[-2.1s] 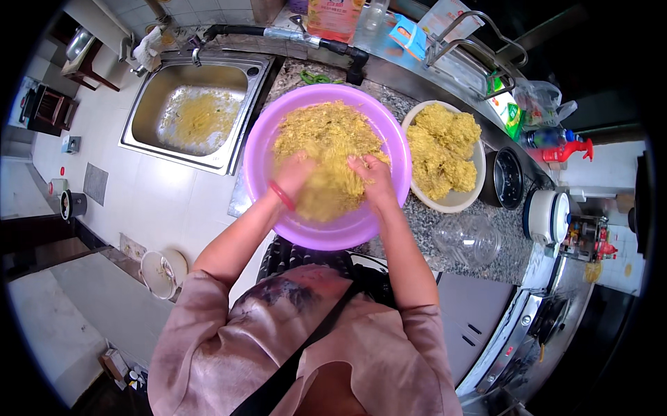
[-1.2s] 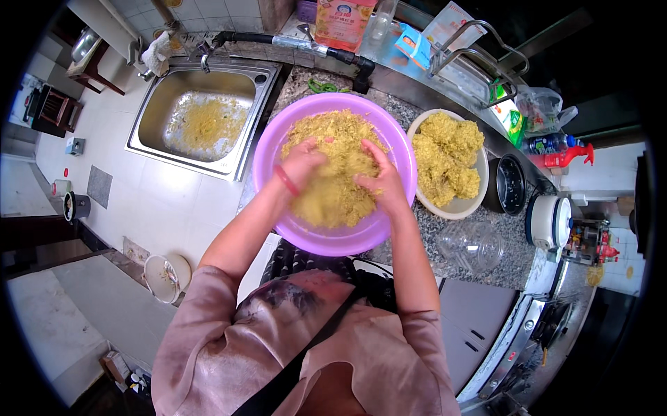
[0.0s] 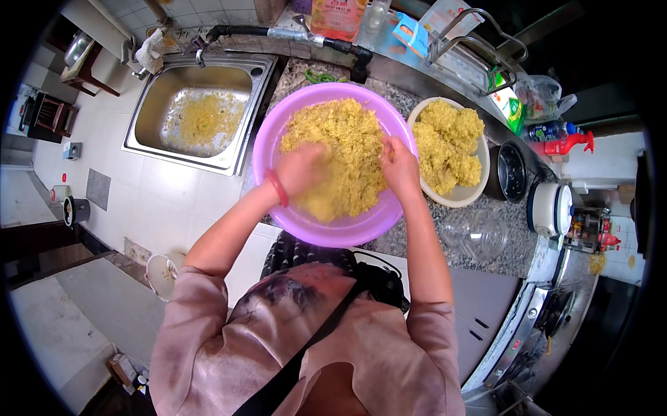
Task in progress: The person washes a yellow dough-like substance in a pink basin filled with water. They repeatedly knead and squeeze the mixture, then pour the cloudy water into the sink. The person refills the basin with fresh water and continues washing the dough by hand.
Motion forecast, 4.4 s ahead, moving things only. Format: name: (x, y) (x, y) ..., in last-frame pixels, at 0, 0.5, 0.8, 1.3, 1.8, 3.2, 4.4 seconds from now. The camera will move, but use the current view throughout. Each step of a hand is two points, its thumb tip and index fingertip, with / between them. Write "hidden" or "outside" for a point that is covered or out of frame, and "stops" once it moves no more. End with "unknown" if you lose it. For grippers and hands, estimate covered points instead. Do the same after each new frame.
left hand: (322, 178)/(334, 152) (318, 185)/(329, 167) (319, 152)/(314, 146) (322, 161)/(325, 150) (318, 138)/(322, 134) (329, 185)/(335, 174) (302, 156)/(305, 137)
right hand: (378, 158)/(381, 138) (357, 168)/(363, 145) (327, 169)/(343, 132) (330, 158)/(336, 143) (350, 143)/(351, 135) (360, 174)/(357, 173) (316, 208)/(308, 202)

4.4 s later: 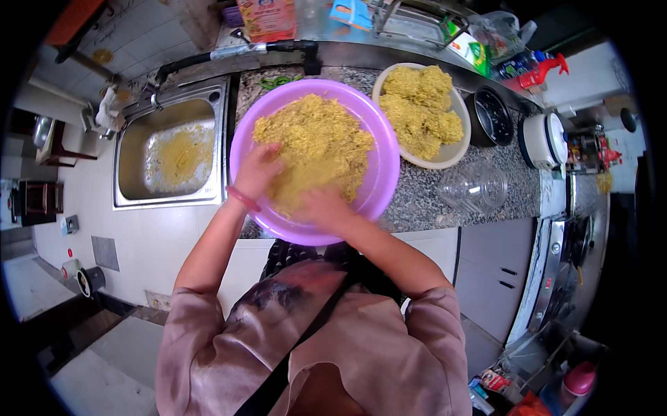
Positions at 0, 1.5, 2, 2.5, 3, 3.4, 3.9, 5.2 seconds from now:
yellow shredded food mixture: (313, 154) (310, 152) (312, 159) (312, 161) (314, 163) (314, 164) (315, 162) (279, 163)
left hand: (280, 165)/(278, 145) (295, 170)/(278, 151) (282, 122)/(284, 129) (287, 136)/(297, 132) (298, 147)/(300, 137) (290, 157)/(292, 158) (304, 155)/(301, 138) (181, 349)/(184, 347)
right hand: (309, 210)/(300, 207) (324, 177)/(319, 150) (333, 119)/(335, 127) (317, 144)/(312, 145) (333, 157)/(334, 134) (324, 157)/(320, 137) (338, 150)/(341, 146) (218, 115)/(222, 122)

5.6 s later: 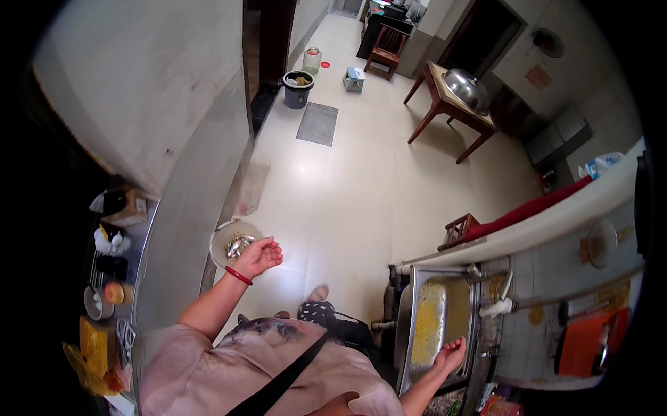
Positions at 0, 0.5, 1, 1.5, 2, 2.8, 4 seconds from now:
blue and orange packet: hidden hidden hidden (378, 13) (378, 13) (378, 13) (398, 9)
left hand: (271, 237)/(274, 245) (273, 158)/(276, 160) (302, 99)/(305, 101) (338, 66)/(341, 67) (351, 48)/(352, 49) (377, 19)/(376, 19) (398, 10)/(397, 10)
right hand: (465, 339)/(464, 338) (454, 178)/(453, 178) (435, 108)/(433, 108) (435, 83)/(434, 84) (420, 55)/(420, 56) (431, 47)/(431, 47) (420, 45)/(420, 46)

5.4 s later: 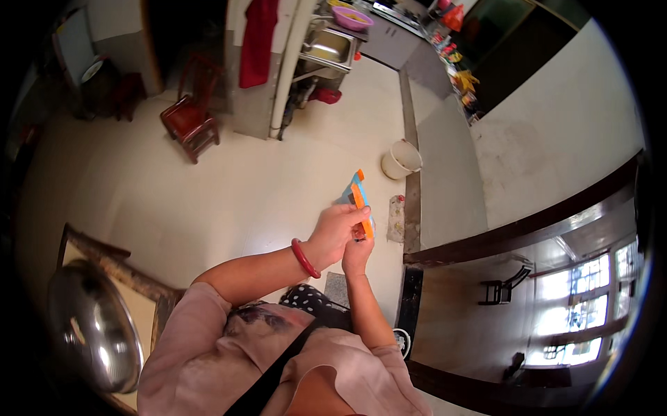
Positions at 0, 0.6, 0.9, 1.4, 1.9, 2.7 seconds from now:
blue and orange packet: (361, 206) (406, 105) (408, 75) (405, 46) (387, 17) (358, 2)
left hand: (367, 209)/(371, 216) (396, 85)/(395, 88) (389, 61)/(389, 64) (392, 47)/(391, 48) (379, 21)/(379, 22) (355, 8)/(355, 9)
right hand: (343, 226)/(358, 214) (403, 120)/(399, 121) (407, 86)/(401, 88) (406, 51)/(405, 53) (389, 19)/(388, 21) (360, 2)/(361, 5)

